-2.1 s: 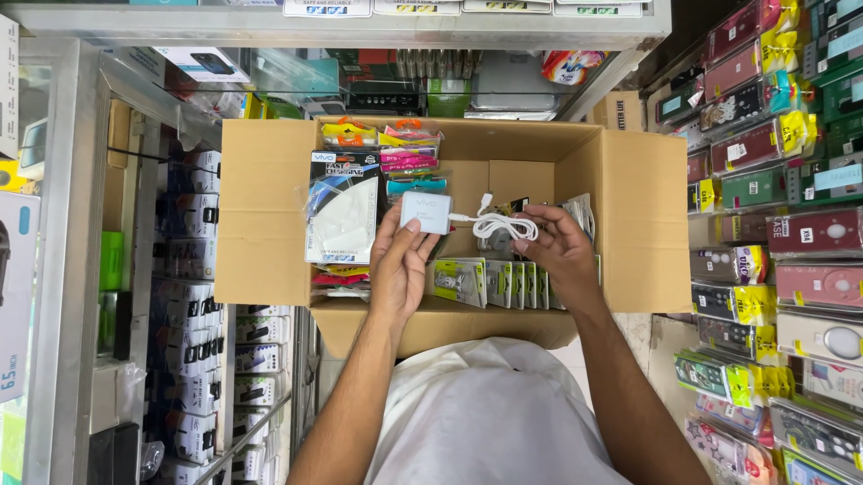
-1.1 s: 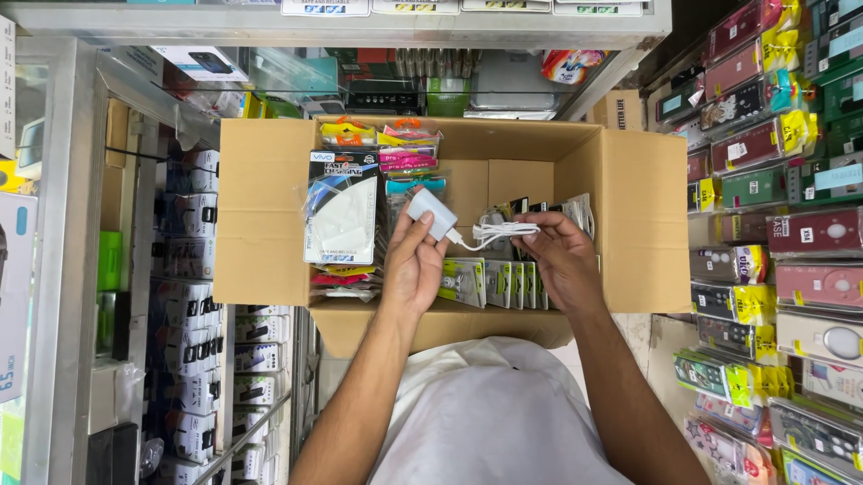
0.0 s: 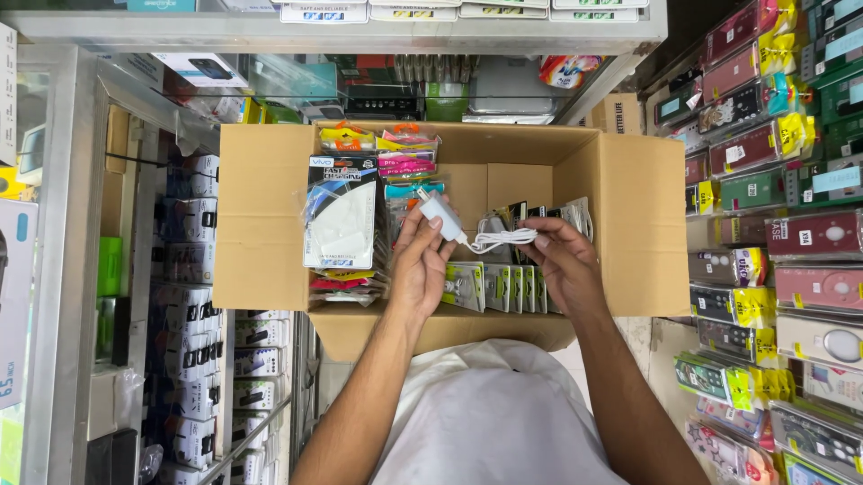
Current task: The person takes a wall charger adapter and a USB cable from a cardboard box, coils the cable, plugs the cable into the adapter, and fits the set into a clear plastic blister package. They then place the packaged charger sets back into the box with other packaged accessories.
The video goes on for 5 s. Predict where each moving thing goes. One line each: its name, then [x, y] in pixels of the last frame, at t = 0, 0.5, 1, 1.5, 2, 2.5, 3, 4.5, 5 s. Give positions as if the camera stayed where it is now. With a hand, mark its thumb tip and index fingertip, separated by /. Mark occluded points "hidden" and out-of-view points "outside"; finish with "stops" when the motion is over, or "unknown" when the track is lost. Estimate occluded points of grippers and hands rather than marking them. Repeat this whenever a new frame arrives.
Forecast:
white wall charger adapter: [440, 218] [438, 215] [437, 212] [437, 212] [436, 211] [440, 212] [439, 215] [511, 206] [513, 208]
coiled white USB cable: [503, 238] [500, 237] [497, 240] [497, 241] [496, 244] [496, 247] [500, 255] [509, 274] [506, 274]
right hand: [543, 240]/[533, 224] [541, 237]/[532, 222] [536, 240]/[528, 228] [536, 239]/[529, 229] [536, 243]/[529, 237] [536, 246]/[530, 241] [537, 247]/[526, 240] [520, 223]/[512, 217] [522, 222]/[514, 216]

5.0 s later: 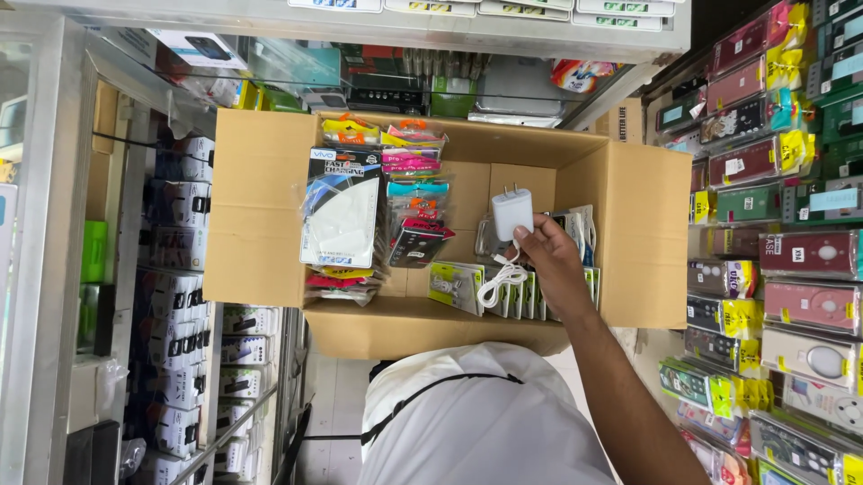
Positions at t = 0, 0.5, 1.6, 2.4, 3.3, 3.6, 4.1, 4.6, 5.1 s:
white wall charger adapter: [512, 214] [511, 209] [525, 199] [538, 205] [526, 218] [524, 223] [522, 224] [527, 218] [529, 214]
coiled white USB cable: [502, 282] [500, 275] [473, 254] stops
right hand: [521, 229]/[513, 223] [520, 226]/[512, 220] [528, 218]/[519, 202] [532, 223]/[531, 200] [515, 240]/[515, 205] [513, 243]/[513, 209] [512, 244]/[513, 210] [516, 238]/[517, 203] [517, 235]/[518, 203]

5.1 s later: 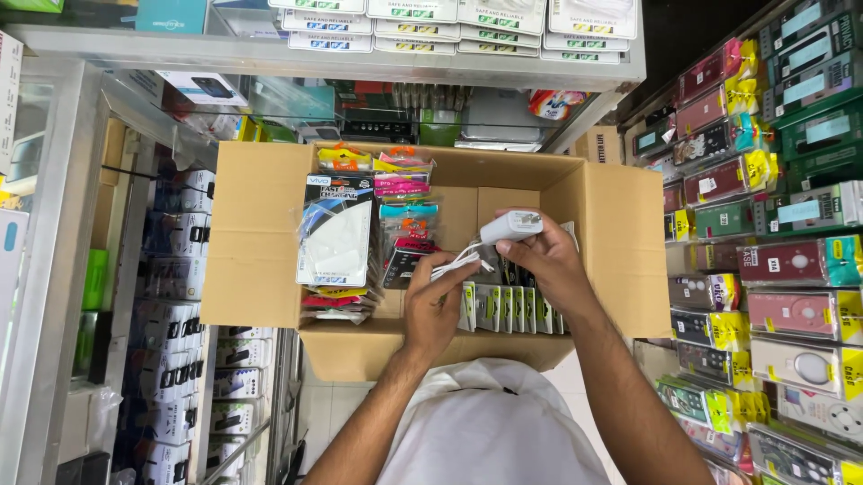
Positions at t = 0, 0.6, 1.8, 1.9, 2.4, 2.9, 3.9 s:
white wall charger adapter: [512, 226] [513, 223] [503, 215] [503, 215] [507, 214] [513, 210] [516, 206]
coiled white USB cable: [458, 261] [462, 259] [475, 279] [474, 279] [476, 274] [475, 262] [474, 255]
left hand: [458, 283]/[475, 261] [461, 278]/[473, 255] [476, 284]/[484, 258] [476, 284]/[484, 258] [474, 285]/[480, 255] [289, 282]/[241, 264] [452, 271]/[456, 252]
right hand: [502, 247]/[501, 217] [509, 240]/[511, 212] [507, 228]/[503, 209] [507, 228]/[504, 209] [510, 225]/[506, 207] [516, 223]/[512, 206] [522, 217]/[515, 199]

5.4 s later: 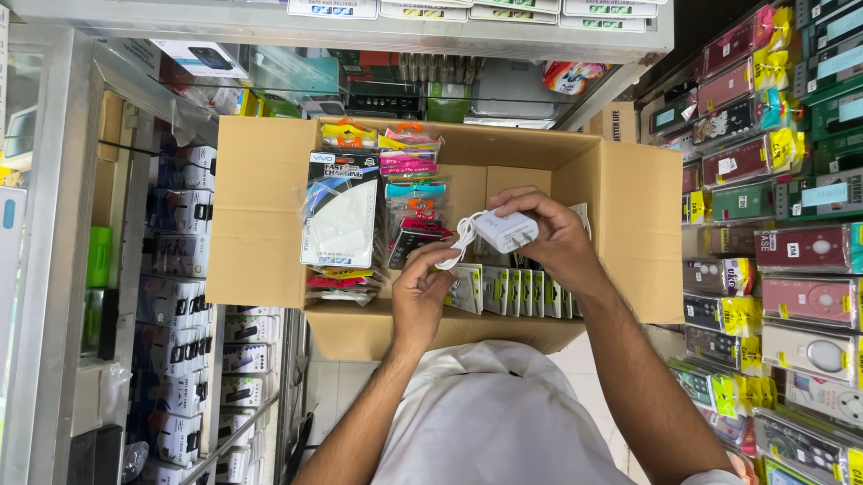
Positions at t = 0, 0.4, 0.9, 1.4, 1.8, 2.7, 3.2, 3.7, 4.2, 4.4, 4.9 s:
white wall charger adapter: [507, 229] [492, 228] [459, 235] [461, 239] [499, 204] [465, 221] [472, 220] [478, 221] [454, 204] [452, 210] [421, 243]
coiled white USB cable: [458, 242] [450, 249] [437, 244] [435, 256] [459, 260] [490, 283] [486, 290] [486, 289] [481, 303] [488, 300] [477, 295]
left hand: [451, 275]/[456, 254] [458, 267]/[452, 241] [470, 260]/[446, 219] [478, 266]/[448, 219] [456, 266]/[453, 240] [455, 223]/[468, 210] [454, 217]/[475, 202] [459, 215]/[481, 203] [436, 205]/[456, 187] [435, 206]/[454, 184] [406, 240]/[417, 215]
right hand: [515, 251]/[504, 216] [496, 249]/[492, 213] [470, 261]/[473, 223] [476, 259]/[475, 226] [507, 219]/[497, 204] [496, 238]/[479, 246] [493, 244]/[478, 251] [498, 246]/[488, 252] [496, 257]/[490, 265] [503, 253]/[495, 261] [468, 253]/[478, 258]

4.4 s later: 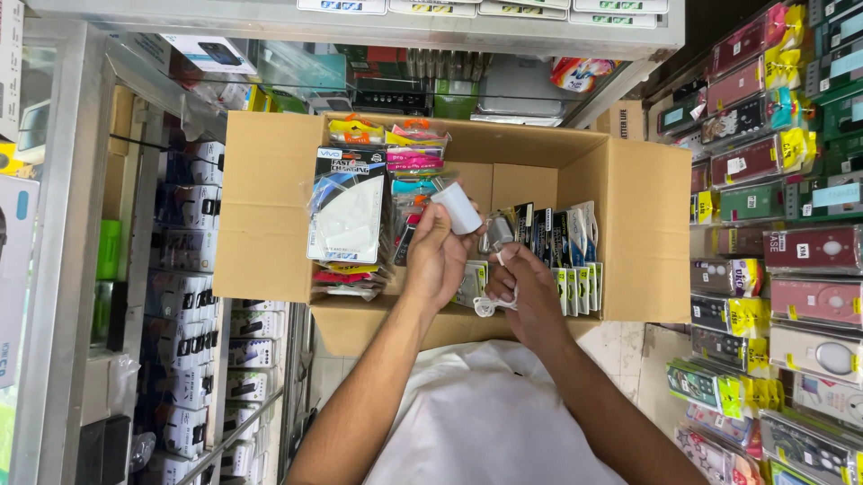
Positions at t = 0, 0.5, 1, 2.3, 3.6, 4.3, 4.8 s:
white wall charger adapter: [456, 209] [424, 243] [350, 287] [396, 244] [451, 227] [462, 219] [491, 228]
coiled white USB cable: [491, 300] [479, 295] [405, 259] [509, 248] [560, 249] [551, 252] hidden
clear plastic blister tray: [347, 213] [347, 213] [322, 224] [455, 209] [508, 227] [497, 238] [502, 242]
left hand: [438, 205]/[458, 183] [409, 239]/[421, 214] [349, 284]/[353, 252] [370, 236]/[412, 212] [423, 219]/[469, 203] [463, 240]/[459, 189] [489, 256]/[497, 206]
right hand: [506, 253]/[498, 261] [472, 252]/[481, 258] [367, 237]/[376, 223] [485, 231]/[488, 223] [535, 241]/[535, 223] [527, 249]/[530, 226] [528, 254]/[525, 232]

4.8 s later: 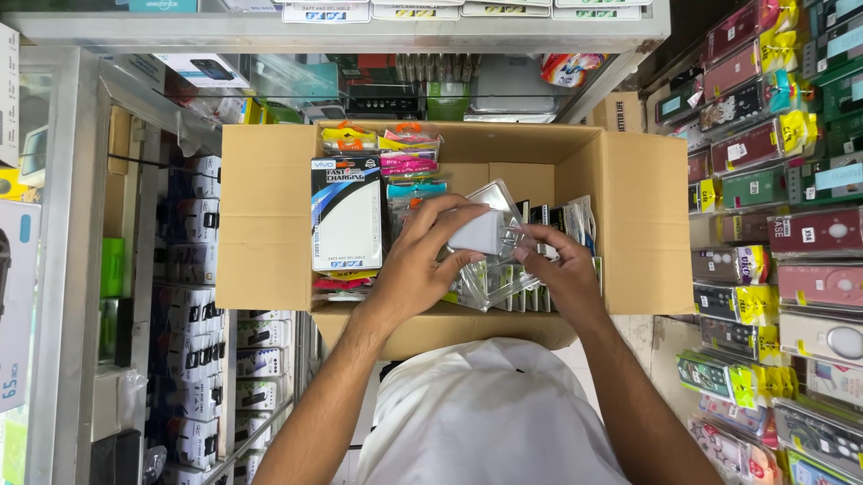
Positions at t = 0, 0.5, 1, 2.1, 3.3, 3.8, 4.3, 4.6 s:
white wall charger adapter: [477, 232] [484, 237] [483, 229] [482, 237] [509, 195] [522, 189] stops
coiled white USB cable: hidden hidden hidden [513, 259] [518, 254] [488, 268] [435, 266] [437, 263]
clear plastic blister tray: [491, 245] [490, 248] [489, 244] [487, 246] [508, 211] [519, 205] stops
left hand: [477, 261]/[482, 210] [473, 263]/[490, 213] [478, 254]/[477, 195] [469, 253]/[467, 222] [508, 274]/[507, 243] [480, 279]/[482, 266] [427, 282]/[436, 263] [431, 275]/[448, 260]
right hand: [519, 255]/[516, 233] [514, 259]/[509, 236] [521, 254]/[515, 232] [519, 233]/[498, 231] [525, 196]/[508, 201] [535, 190]/[517, 192] stops

